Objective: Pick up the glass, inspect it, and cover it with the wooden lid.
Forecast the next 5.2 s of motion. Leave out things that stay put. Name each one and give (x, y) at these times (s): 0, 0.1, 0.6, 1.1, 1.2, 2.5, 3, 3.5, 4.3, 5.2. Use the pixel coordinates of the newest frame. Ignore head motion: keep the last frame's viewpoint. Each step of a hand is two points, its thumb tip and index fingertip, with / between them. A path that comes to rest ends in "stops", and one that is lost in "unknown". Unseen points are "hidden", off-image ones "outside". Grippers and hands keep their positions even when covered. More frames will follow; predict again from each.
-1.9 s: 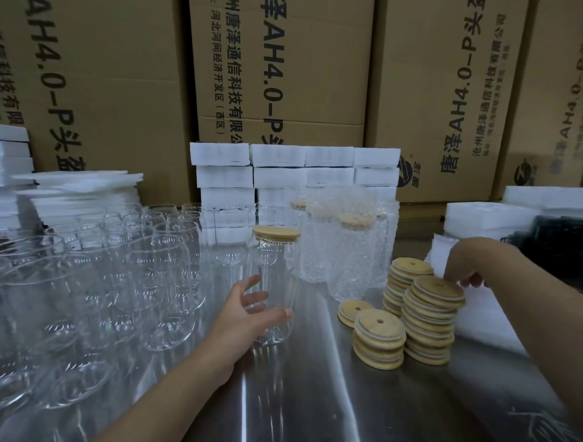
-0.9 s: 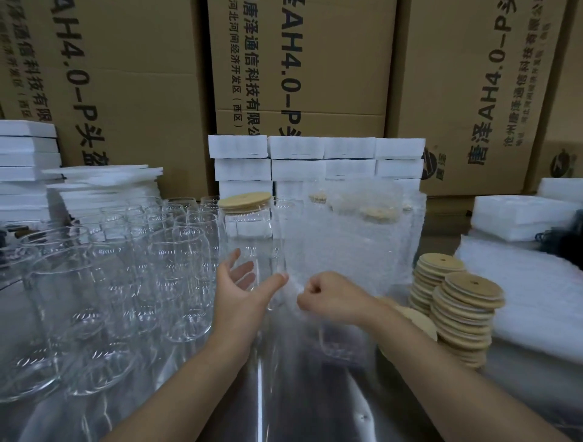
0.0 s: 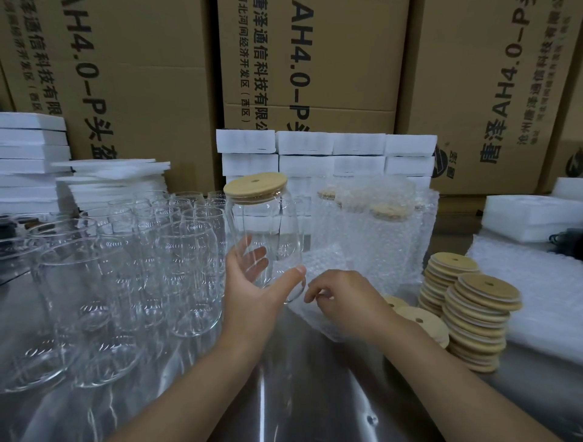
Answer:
clear glass with wooden lid on: (266, 240) (266, 237) (276, 246) (276, 248) (278, 250) (340, 240) (331, 250) (325, 252) (269, 260) (326, 250)
bubble wrap bag: (321, 290) (321, 290) (321, 280) (312, 293) (312, 292) (315, 267) (310, 280) (310, 286) (297, 294) (319, 254)
left hand: (306, 269)/(256, 229) (306, 269)/(256, 227) (310, 273)/(279, 238) (309, 280)/(265, 235) (317, 284)/(267, 235) (291, 272)/(289, 272) (283, 266)/(270, 232) (334, 316)/(296, 251) (298, 267)/(250, 230) (282, 253)/(281, 247)
right hand: (321, 293)/(302, 301) (316, 295)/(298, 290) (290, 327)/(287, 272) (307, 311)/(293, 257) (303, 308)/(293, 251) (303, 254)/(348, 229) (290, 266)/(338, 242) (296, 259)/(334, 242) (279, 303)/(295, 244) (293, 275)/(327, 232)

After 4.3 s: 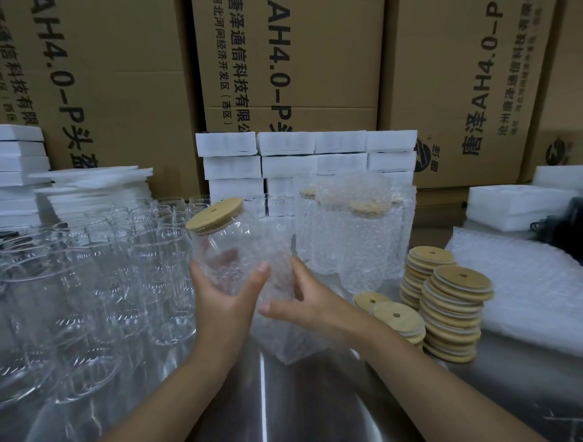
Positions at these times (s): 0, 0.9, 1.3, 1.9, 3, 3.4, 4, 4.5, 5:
clear glass with wooden lid on: (241, 264) (301, 251) (300, 255) (294, 272) (308, 242) (318, 245) (320, 239) stops
bubble wrap bag: (271, 296) (294, 255) (295, 259) (294, 260) (304, 236) (314, 239) (318, 233) stops
left hand: (270, 269)/(223, 235) (255, 256)/(259, 249) (240, 259)/(266, 271) (256, 262)/(293, 274) (242, 257)/(259, 264) (246, 258)/(268, 264) (251, 259)/(280, 269) (284, 290)/(289, 293) (276, 287)/(280, 290)
right hand: (252, 306)/(273, 246) (267, 277)/(303, 233) (272, 268)/(315, 224) (277, 259)/(339, 205) (292, 239)/(314, 204) (301, 256)/(294, 215) (309, 260)/(306, 211) (264, 209)/(265, 173) (274, 214)/(270, 213)

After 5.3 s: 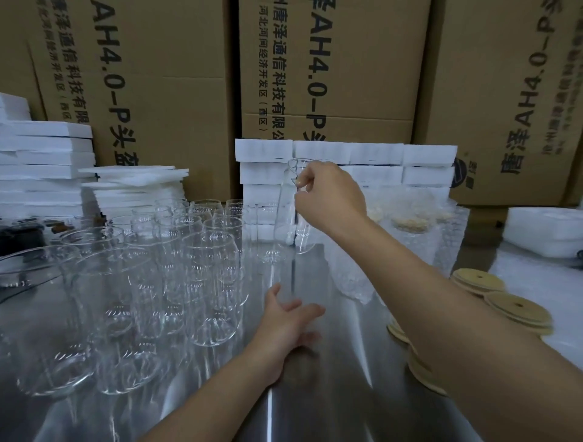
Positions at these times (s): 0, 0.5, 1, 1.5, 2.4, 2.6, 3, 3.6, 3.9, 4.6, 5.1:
clear drinking glass: (302, 206) (299, 265) (301, 277) (317, 274) (308, 283) (312, 283) (321, 284) (324, 277) (322, 276) (322, 282) (311, 278)
left hand: (321, 306)/(282, 280) (302, 307)/(293, 288) (299, 326)/(295, 300) (285, 265)/(313, 293) (286, 272)/(308, 276) (290, 269)/(312, 276) (294, 275)/(312, 291) (328, 294)/(294, 269) (339, 314)/(289, 267) (348, 324)/(315, 283) (324, 283)/(326, 298)
right hand: (305, 193)/(297, 184) (328, 264)/(325, 257) (306, 274)/(325, 243) (314, 264)/(335, 234) (284, 302)/(309, 250) (288, 296)/(314, 254) (304, 265)/(325, 254) (359, 250)/(348, 245) (358, 255)/(353, 239) (330, 253)/(346, 221) (337, 257)/(331, 249)

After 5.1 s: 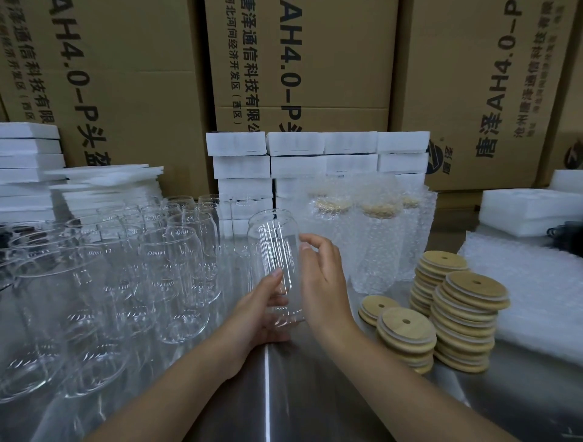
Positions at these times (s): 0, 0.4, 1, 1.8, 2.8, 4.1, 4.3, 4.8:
clear drinking glass: (276, 268) (276, 283) (272, 282) (279, 283) (282, 282) (282, 273) (286, 271) (290, 276)
left hand: (287, 272)/(296, 288) (271, 260)/(294, 277) (251, 255)/(294, 291) (256, 256)/(308, 292) (259, 261)/(307, 291) (269, 266)/(276, 254) (267, 265)/(282, 255) (281, 272)/(293, 265)
right hand: (300, 246)/(293, 238) (287, 250)/(273, 253) (240, 297)/(266, 245) (255, 265)/(273, 247) (300, 245)/(282, 246) (283, 241)/(293, 213) (288, 236)/(303, 209) (284, 245)/(305, 212)

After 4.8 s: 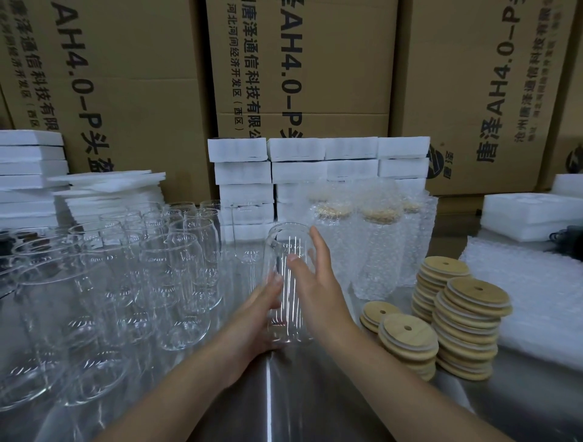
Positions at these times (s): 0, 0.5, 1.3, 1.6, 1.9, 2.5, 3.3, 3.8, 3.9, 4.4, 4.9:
clear drinking glass: (291, 283) (289, 277) (287, 278) (281, 283) (279, 279) (269, 275) (263, 281) (281, 285) (284, 286) (295, 296) (295, 297)
round wooden lid: (380, 311) (380, 311) (380, 311) (380, 311) (380, 311) (380, 311) (339, 336) (339, 210) (332, 211) (302, 233) (294, 239)
left hand: (282, 279)/(294, 271) (276, 277)/(284, 263) (275, 274)/(293, 275) (278, 271)/(292, 272) (287, 271)/(285, 274) (267, 264)/(284, 268) (287, 288)/(252, 256) (303, 301)/(262, 256) (310, 306)/(266, 256) (317, 322)/(282, 260) (315, 322)/(283, 263)
right hand: (285, 251)/(305, 218) (280, 253)/(305, 218) (272, 263)/(300, 217) (277, 259)/(291, 222) (290, 253)/(292, 222) (299, 247)/(292, 262) (312, 322)/(333, 296) (328, 217)/(358, 185) (325, 218)/(345, 195) (305, 237)/(307, 229) (319, 237)/(287, 228)

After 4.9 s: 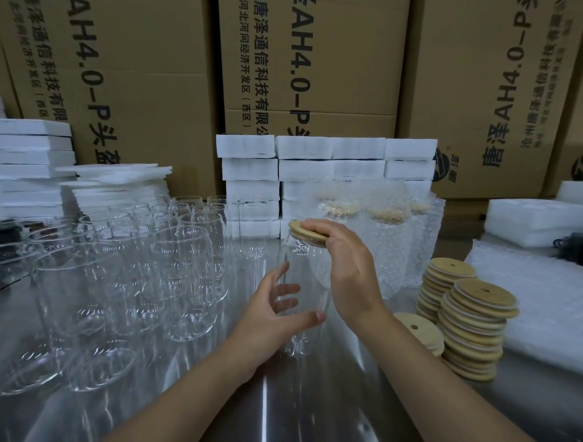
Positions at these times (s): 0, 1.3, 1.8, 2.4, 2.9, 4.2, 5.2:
clear drinking glass: (303, 293) (304, 294) (284, 277) (264, 262) (268, 262) (270, 264) (277, 265)
round wooden lid: (312, 233) (314, 232) (287, 216) (263, 205) (263, 204) (265, 206) (271, 204)
bubble wrap bag: (533, 296) (540, 290) (383, 241) (319, 298) (323, 302) (328, 283) (331, 294)
left hand: (323, 317)/(291, 258) (319, 313)/(291, 258) (308, 295)/(272, 247) (297, 281)/(249, 231) (302, 281)/(251, 232) (301, 284)/(254, 234) (301, 283)/(268, 240)
right hand: (331, 234)/(299, 223) (497, 278)/(515, 268) (369, 226)/(359, 208) (293, 328)/(294, 303) (319, 320)/(314, 313) (320, 304)/(312, 304) (305, 296)/(311, 287)

